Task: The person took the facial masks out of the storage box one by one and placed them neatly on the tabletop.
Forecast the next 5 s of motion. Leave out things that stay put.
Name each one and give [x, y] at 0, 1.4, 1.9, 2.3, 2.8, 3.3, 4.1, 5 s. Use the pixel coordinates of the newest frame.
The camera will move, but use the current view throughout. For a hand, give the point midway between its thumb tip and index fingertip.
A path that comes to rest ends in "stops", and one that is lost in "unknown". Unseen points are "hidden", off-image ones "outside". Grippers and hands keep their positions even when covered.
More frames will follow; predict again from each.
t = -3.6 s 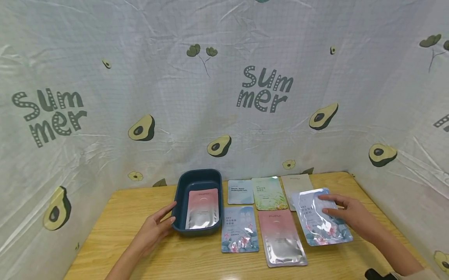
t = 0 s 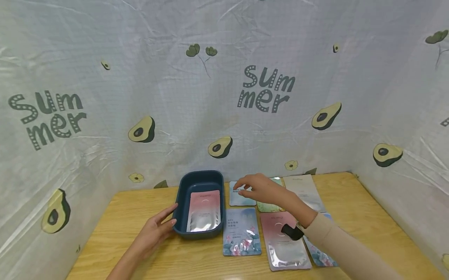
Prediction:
pink and silver facial mask packet: [204, 211] [204, 211] [204, 211] [204, 211] [198, 213] [199, 212] [196, 206] [196, 205]
right hand: [233, 192] [181, 176] [184, 176] [187, 186] [192, 194] [197, 200] [194, 191] [191, 193]

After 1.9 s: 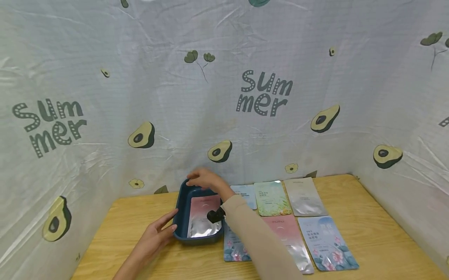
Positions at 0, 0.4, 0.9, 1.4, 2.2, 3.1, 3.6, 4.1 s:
pink and silver facial mask packet: [203, 216] [203, 216] [198, 218] [199, 217] [196, 211] [196, 209] [199, 204] [209, 197]
right hand: [184, 181] [187, 190] [192, 199] [198, 205] [194, 196] [191, 197] [195, 193] [205, 185]

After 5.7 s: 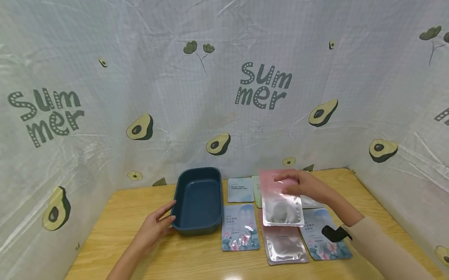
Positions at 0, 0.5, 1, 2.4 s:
pink and silver facial mask packet: [281, 198] [320, 213] [356, 217] hidden
right hand: [275, 185] [312, 199] [347, 200] unknown

